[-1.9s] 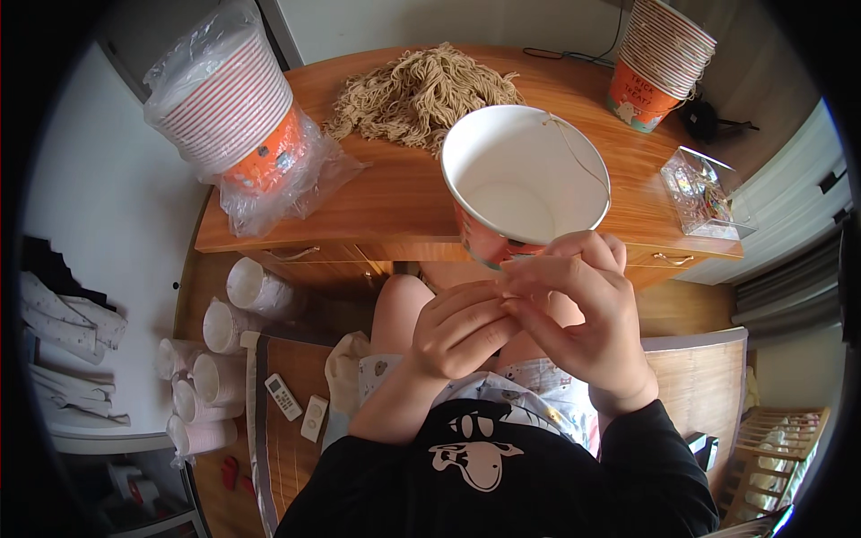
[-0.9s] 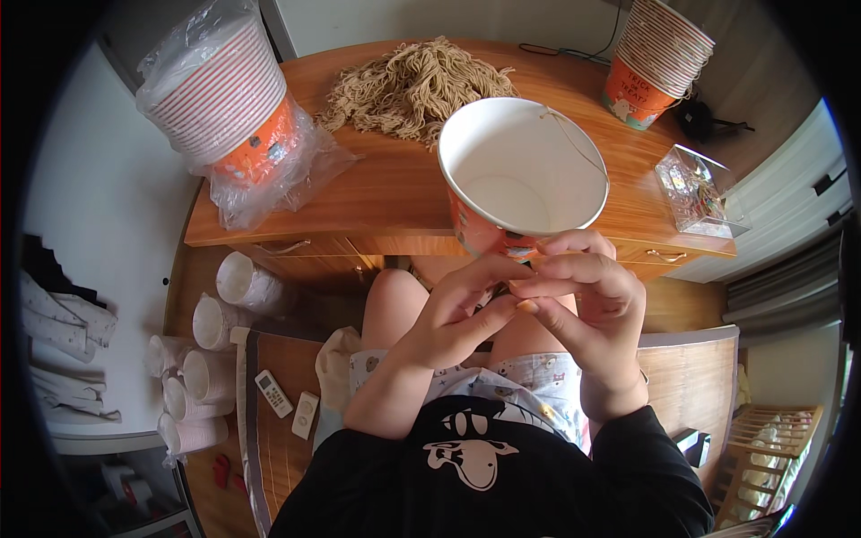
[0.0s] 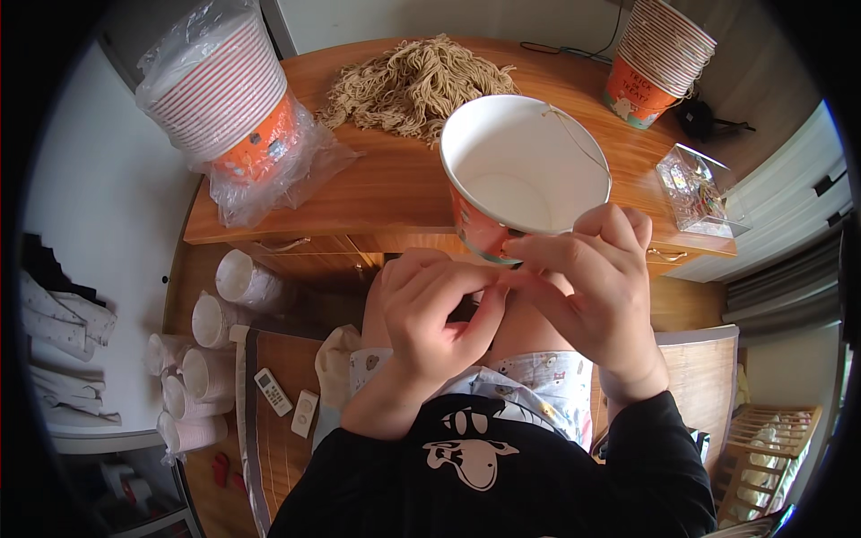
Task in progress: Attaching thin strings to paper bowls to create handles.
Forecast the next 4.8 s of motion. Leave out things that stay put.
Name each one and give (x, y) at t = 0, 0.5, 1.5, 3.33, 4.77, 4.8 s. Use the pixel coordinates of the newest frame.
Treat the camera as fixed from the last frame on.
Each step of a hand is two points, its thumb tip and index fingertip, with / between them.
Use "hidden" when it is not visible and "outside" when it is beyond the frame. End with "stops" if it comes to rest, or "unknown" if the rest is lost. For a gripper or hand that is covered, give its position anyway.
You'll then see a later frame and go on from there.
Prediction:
orange paper bowl: (522, 176) (515, 176) (494, 170) (528, 168) stops
thin beige string: (608, 186) (561, 236) (547, 247) (606, 175) stops
left hand: (495, 282)/(494, 280) (490, 252)/(482, 247) (498, 242)/(488, 242) (486, 240)/(474, 225) (484, 237)/(492, 225) (485, 240)/(494, 227)
right hand: (523, 282)/(520, 252) (548, 204)/(546, 172) (523, 223)/(512, 217) (520, 267)/(524, 256) (521, 252)/(522, 239) (520, 252)/(521, 239)

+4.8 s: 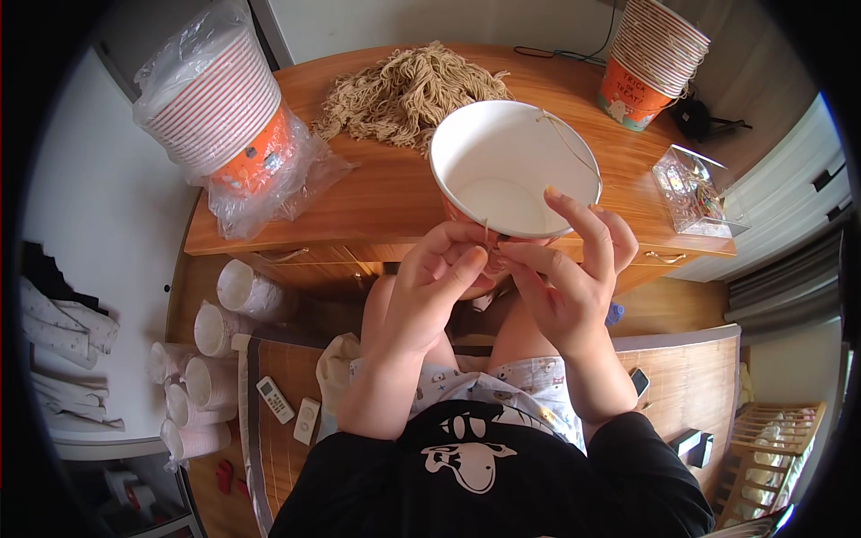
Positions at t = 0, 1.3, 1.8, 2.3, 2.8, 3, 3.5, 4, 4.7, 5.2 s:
orange paper bowl: (513, 180) (500, 164) (501, 165) (501, 164) (505, 166) stops
thin beige string: (596, 179) (565, 142) (567, 145) (565, 144) (568, 147) (571, 150) (575, 153) (582, 161) (580, 157) (574, 152)
left hand: (475, 250)/(485, 237) (478, 240)/(473, 229) (480, 243)/(470, 226) (481, 240)/(480, 230) (475, 237)/(478, 228) (474, 234)/(479, 227) (470, 233)/(477, 226) (471, 235)/(480, 228) (485, 241)/(480, 228) (495, 242)/(489, 223)
right hand: (512, 261)/(511, 249) (502, 242)/(488, 222) (499, 238)/(498, 227) (501, 233)/(495, 221) (502, 242)/(489, 217) (501, 243)/(487, 219) (500, 236)/(499, 225) (502, 240)/(501, 229) (512, 236)/(513, 228) (524, 238)/(526, 230)

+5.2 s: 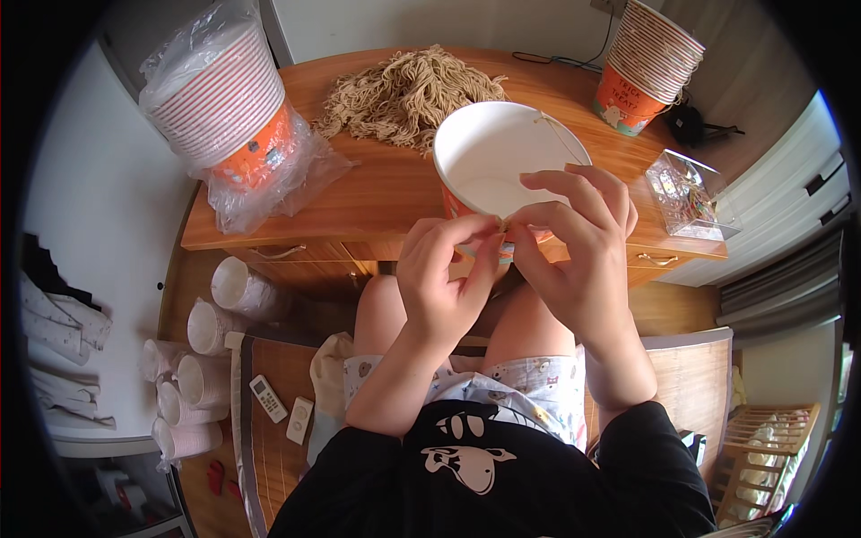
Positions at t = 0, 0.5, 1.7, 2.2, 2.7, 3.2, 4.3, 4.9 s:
thin beige string: (572, 152) (568, 148) (578, 152) (592, 170) (595, 173) (596, 177) (595, 176) (589, 193)
left hand: (494, 238)/(489, 219) (503, 232)/(506, 216) (506, 232)/(510, 216) (503, 227)/(507, 214) (504, 224)/(514, 215) (490, 233)/(492, 232) (506, 242)/(507, 234) (495, 209)/(498, 220)
right hand: (523, 234)/(524, 226) (541, 230)/(542, 220) (546, 234)/(549, 218) (547, 242)/(549, 231) (536, 256)/(542, 246) (526, 258)/(531, 250) (527, 255)/(528, 245) (535, 274)/(529, 256)

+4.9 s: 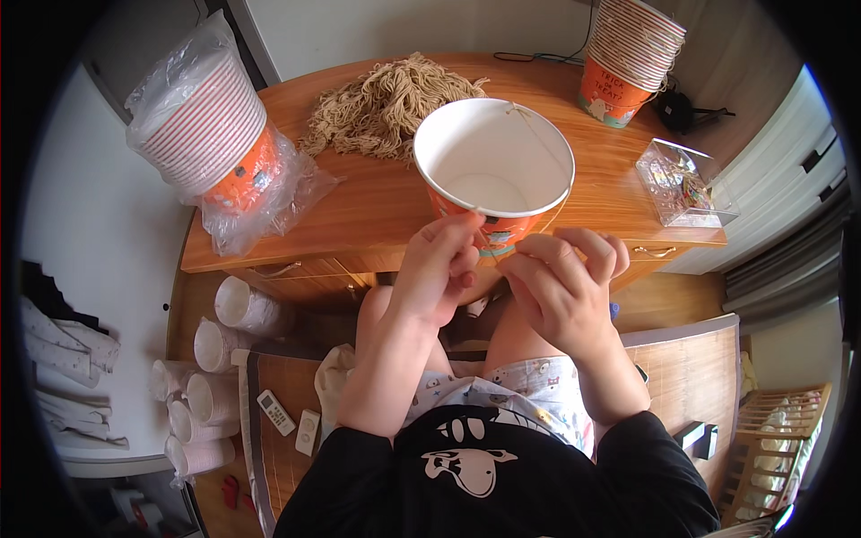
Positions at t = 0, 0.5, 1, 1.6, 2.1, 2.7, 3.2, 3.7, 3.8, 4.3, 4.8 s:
orange paper bowl: (492, 174) (490, 171) (493, 171) (643, 6) outside outside (655, 4) stops
orange paper bowl: hidden hidden hidden hidden (194, 85) (198, 82) (194, 86) (178, 87) (176, 82) hidden (445, 130)
thin beige string: (569, 192) (571, 191) (551, 204) (641, 73) (674, 16) hidden hidden hidden hidden hidden hidden
thin beige string: hidden hidden hidden hidden hidden hidden hidden (426, 87) (444, 75) (545, 214) (608, 285)
left hand: (475, 217)/(479, 227) (447, 212)/(459, 221) (464, 218)/(464, 228) (238, 191)/(230, 181) (140, 120)/(152, 112) (168, 129)/(171, 124) (171, 132)/(170, 139) (152, 103)/(146, 103) (148, 87)/(143, 84) unknown
right hand: (520, 279)/(510, 262) (555, 234)/(568, 229) (556, 190)/(548, 175) (664, 93)/(674, 77) (672, 6)/outside (641, 22)/outside (444, 101)/(441, 95) (425, 88)/(428, 86) (440, 73)/(440, 75) (658, 162)/(653, 177) (640, 270)/(638, 262)

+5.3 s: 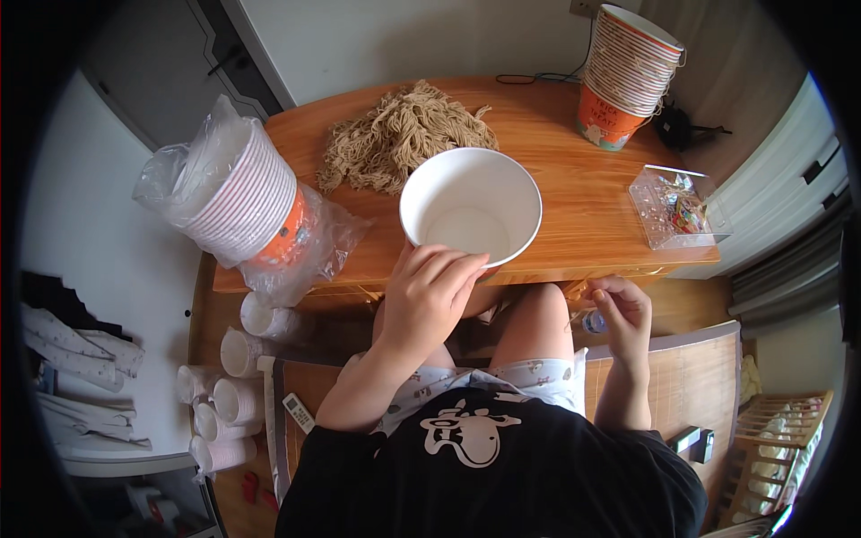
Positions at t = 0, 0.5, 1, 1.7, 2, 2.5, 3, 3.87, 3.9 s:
thin beige string: (579, 307) (543, 313) (472, 330) (492, 311) (490, 308) (498, 304) (483, 271) (451, 357) (452, 357)
left hand: (473, 272)/(481, 259) (523, 332)/(521, 319) (468, 290)/(490, 307) (480, 306)/(483, 337) (492, 311)/(495, 314) (488, 312)/(487, 307) (482, 282)/(474, 286) (476, 270)/(474, 271) (476, 270)/(473, 272)
right hand: (593, 293)/(590, 284) (557, 309)/(561, 305) (480, 372)/(472, 368) (504, 313)/(510, 295) (504, 309)/(497, 302) (509, 298)/(512, 300) (526, 253)/(515, 232) (513, 245)/(499, 228) (511, 239)/(497, 223)

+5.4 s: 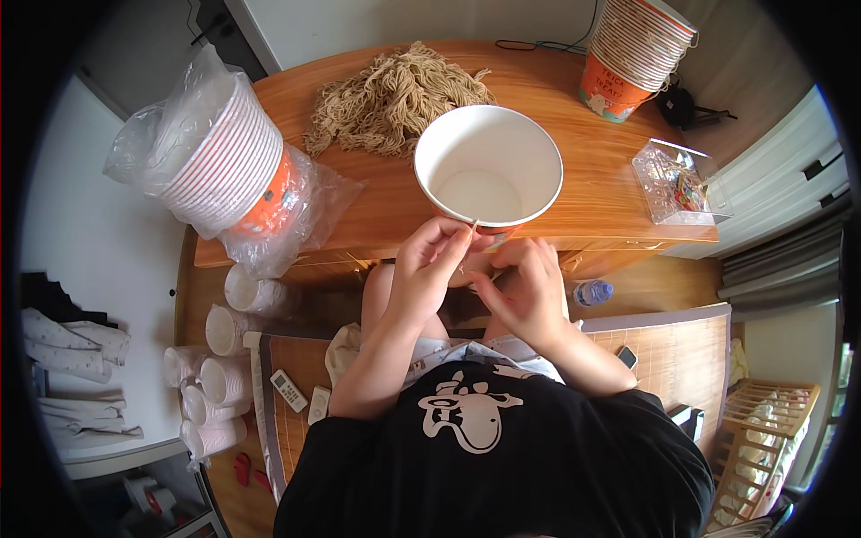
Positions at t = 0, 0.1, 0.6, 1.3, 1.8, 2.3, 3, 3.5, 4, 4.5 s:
thin beige string: (464, 264) (467, 257) (482, 266) (473, 252) (480, 251) (475, 232) (466, 229) (456, 236) (448, 240) (447, 244)
left hand: (464, 231)/(475, 233) (463, 233)/(474, 235) (466, 247)/(467, 244) (471, 254)/(472, 244) (470, 244)/(480, 239) (468, 238)/(470, 235) (460, 236)/(459, 231) (461, 245)/(455, 240) stops
right hand: (476, 278)/(489, 260) (462, 277)/(489, 257) (483, 284)/(503, 265) (490, 258)/(507, 234) (494, 259)/(506, 246) (491, 242)/(497, 230) (476, 234)/(474, 216) (469, 237)/(457, 224) (476, 232)/(472, 221) (476, 232)/(475, 219)

